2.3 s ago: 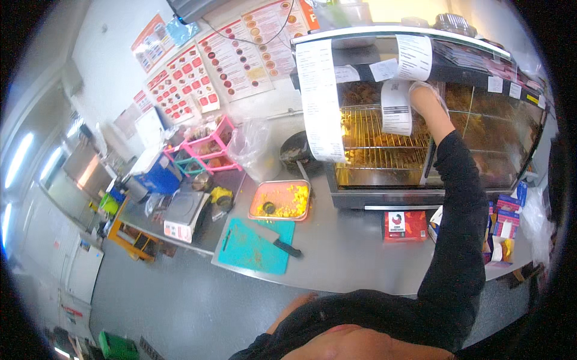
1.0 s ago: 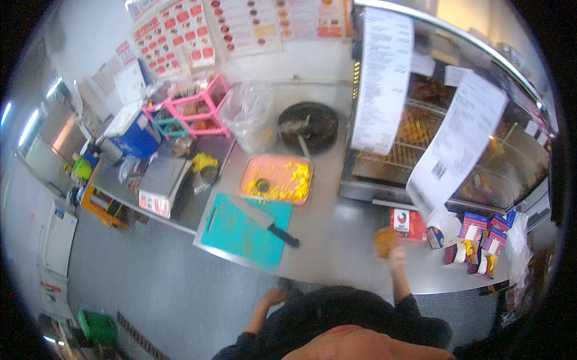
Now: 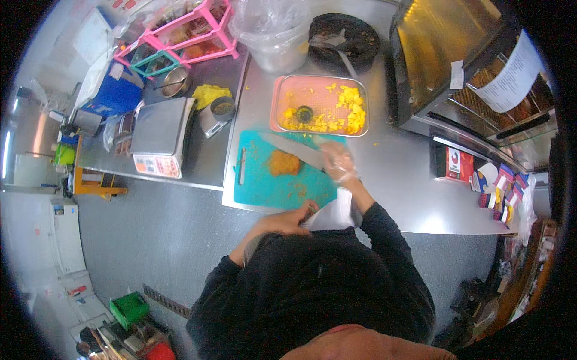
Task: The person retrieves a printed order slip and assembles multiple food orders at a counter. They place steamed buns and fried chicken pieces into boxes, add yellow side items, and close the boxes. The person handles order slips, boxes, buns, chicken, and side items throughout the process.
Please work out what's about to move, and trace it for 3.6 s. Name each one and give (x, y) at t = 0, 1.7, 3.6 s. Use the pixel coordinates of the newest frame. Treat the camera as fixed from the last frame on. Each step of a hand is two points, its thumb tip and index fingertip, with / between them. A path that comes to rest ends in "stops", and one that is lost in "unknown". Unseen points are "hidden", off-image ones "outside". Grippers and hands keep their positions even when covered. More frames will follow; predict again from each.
shorter printed order slip: (332, 214) (448, 29) (492, 50)
black-handled knife: (305, 153) hidden (314, 168)
right hand: (323, 155)/(321, 144) (504, 184)/(505, 173) (491, 173)/(492, 166)

